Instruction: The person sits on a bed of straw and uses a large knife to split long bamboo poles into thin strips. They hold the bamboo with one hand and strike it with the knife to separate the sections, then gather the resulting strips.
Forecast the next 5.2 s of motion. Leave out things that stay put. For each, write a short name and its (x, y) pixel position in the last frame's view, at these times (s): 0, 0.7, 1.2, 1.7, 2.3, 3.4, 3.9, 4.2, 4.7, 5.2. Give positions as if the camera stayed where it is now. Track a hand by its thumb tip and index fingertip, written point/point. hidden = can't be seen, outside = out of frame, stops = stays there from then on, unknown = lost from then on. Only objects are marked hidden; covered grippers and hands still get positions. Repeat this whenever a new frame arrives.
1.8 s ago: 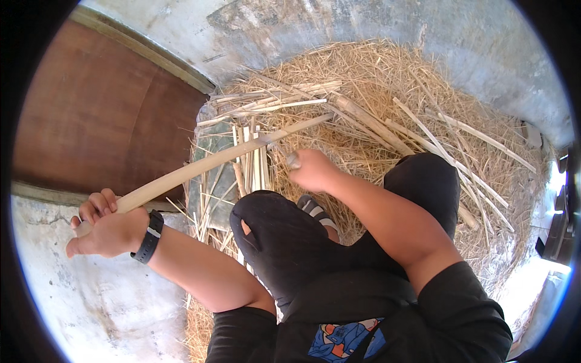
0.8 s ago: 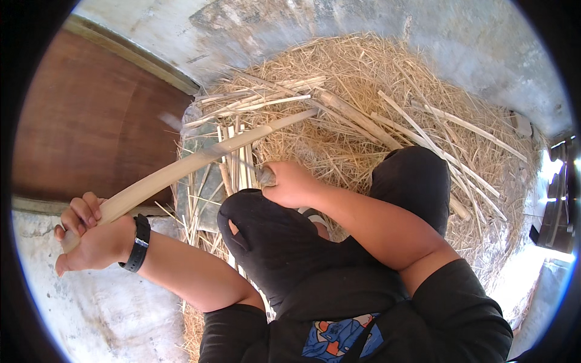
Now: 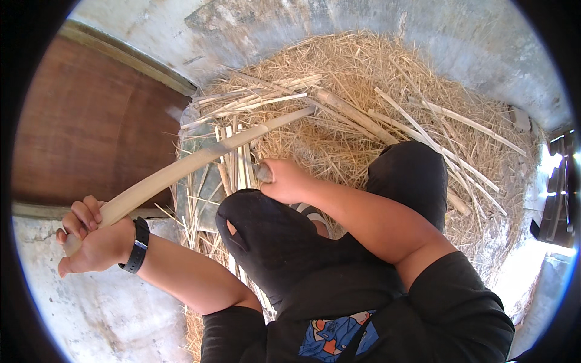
long flat bamboo strip: (191, 163) (205, 160) (199, 163) (195, 166) (188, 168) hidden hidden hidden (119, 159) (103, 154)
large knife: (227, 150) (245, 147) (213, 157) (217, 152) (212, 159) (300, 61) (302, 48) (270, 80) (246, 122) (227, 121)
left hand: (59, 274)/(64, 228) (62, 262)/(72, 226) (68, 280)/(72, 235) (57, 273)/(70, 237) (55, 269)/(69, 233) unknown
right hand: (267, 181)/(268, 168) (283, 176)/(278, 169) (269, 189)/(264, 176) (272, 187)/(268, 175) (267, 191)/(263, 178) (307, 114)/(316, 100) (311, 108)/(323, 98) (284, 138)/(297, 126) (273, 168)/(279, 155) (258, 174)/(264, 157)

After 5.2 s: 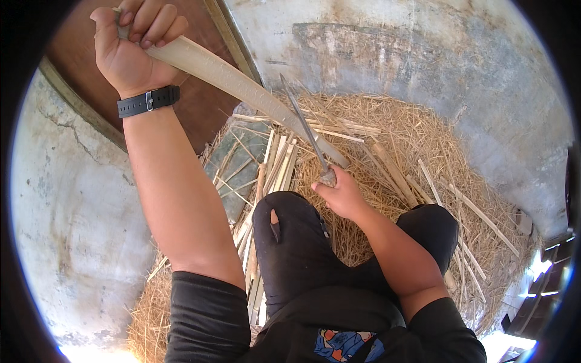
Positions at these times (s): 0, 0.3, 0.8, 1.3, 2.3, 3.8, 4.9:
long flat bamboo strip: (238, 84) (243, 77) (258, 59) (262, 68) (230, 98) (234, 112) (238, 104)
large knife: (308, 130) (313, 131) (323, 129) (303, 109) (297, 136) (293, 144) (316, 144)
left hand: (94, 18)/(122, 30) outside/(129, 10) unknown
right hand: (314, 184)/(322, 173) (322, 185)/(329, 175) (332, 179)/(338, 174) (314, 171)/(319, 165) (314, 185)/(319, 176) (310, 188)/(312, 180) (338, 181)/(347, 172)

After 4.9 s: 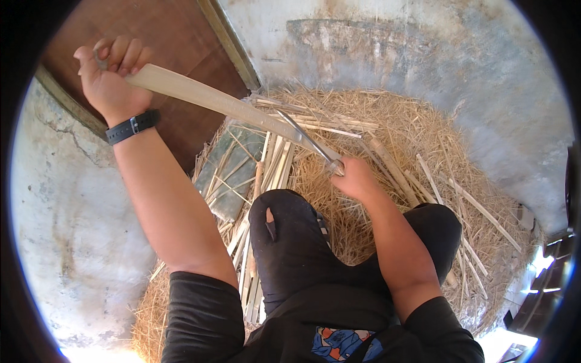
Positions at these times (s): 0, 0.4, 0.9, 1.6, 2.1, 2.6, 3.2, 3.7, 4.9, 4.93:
long flat bamboo strip: (227, 104) (214, 102) (239, 88) (259, 79) (247, 85) (244, 89) (244, 92) (238, 94) (243, 100) (241, 101)
large knife: (310, 142) (314, 141) (319, 139) (323, 138) (306, 134) (298, 132) (316, 142) (300, 134) (319, 147) (316, 146)
left hand: (81, 46)/(106, 54) (81, 45)/(111, 50) (100, 10)/(124, 20) outside outside/(125, 6) (96, 10)/(116, 17) (98, 14)/(114, 23) (92, 22)/(107, 32) (101, 19)/(113, 29) (99, 21)/(111, 31)
right hand: (334, 178)/(343, 169) (334, 186)/(341, 179) (331, 179)/(340, 174) (331, 182)/(337, 177) (324, 181)/(329, 170) (321, 185)/(325, 174) (326, 187)/(330, 180) (320, 187)/(324, 179) (325, 188)/(331, 183) (323, 189)/(329, 183)

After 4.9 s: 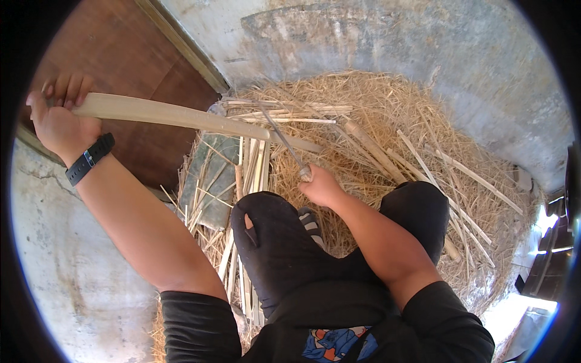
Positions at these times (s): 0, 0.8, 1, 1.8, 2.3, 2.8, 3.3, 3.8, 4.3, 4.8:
long flat bamboo strip: (188, 117) (187, 110) (191, 109) (188, 115) (192, 116) (188, 121) (189, 121) (185, 121) (183, 124) (186, 131)
large knife: (285, 142) (261, 140) (282, 142) (264, 148) (272, 151) (269, 151) (268, 149) (261, 138) (264, 134) (274, 133)
right hand: (300, 185)/(305, 177) (291, 186)/(297, 174) (296, 185)/(301, 176) (286, 191)/(293, 181) (287, 190)/(295, 181) (287, 192)/(292, 181) (287, 191)/(293, 180) (288, 187)/(292, 174) (293, 181)/(294, 165) (294, 183)/(298, 172)

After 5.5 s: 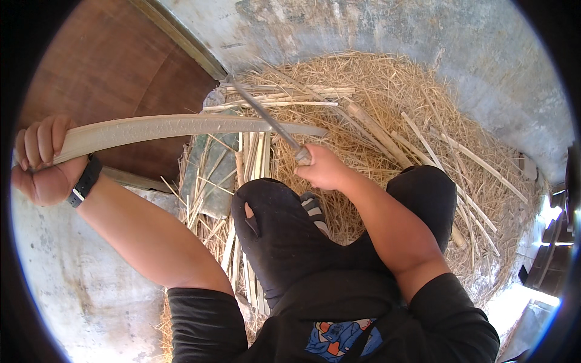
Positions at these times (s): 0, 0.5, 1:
large knife: (272, 122) (260, 123) (285, 121)

